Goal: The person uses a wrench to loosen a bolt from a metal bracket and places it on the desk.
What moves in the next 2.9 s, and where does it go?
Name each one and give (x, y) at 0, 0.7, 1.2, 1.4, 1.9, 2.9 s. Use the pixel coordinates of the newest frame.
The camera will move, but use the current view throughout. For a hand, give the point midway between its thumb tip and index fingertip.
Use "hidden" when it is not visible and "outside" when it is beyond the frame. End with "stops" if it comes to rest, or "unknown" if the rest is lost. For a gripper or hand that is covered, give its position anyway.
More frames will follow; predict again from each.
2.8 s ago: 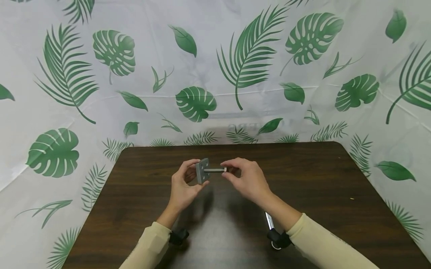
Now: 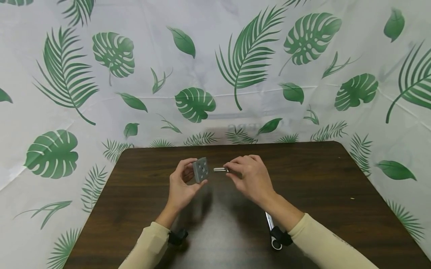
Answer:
square metal bracket with holes: (201, 170) (204, 181) (211, 196) (210, 197) (208, 199) (209, 201)
silver hex bolt: (221, 170) (245, 184) (243, 198) (242, 198) (241, 199) (240, 201)
left hand: (204, 171) (206, 182) (214, 195) (212, 196) (207, 199) (209, 203)
right hand: (227, 171) (246, 188) (246, 203) (246, 208) (245, 212) (243, 212)

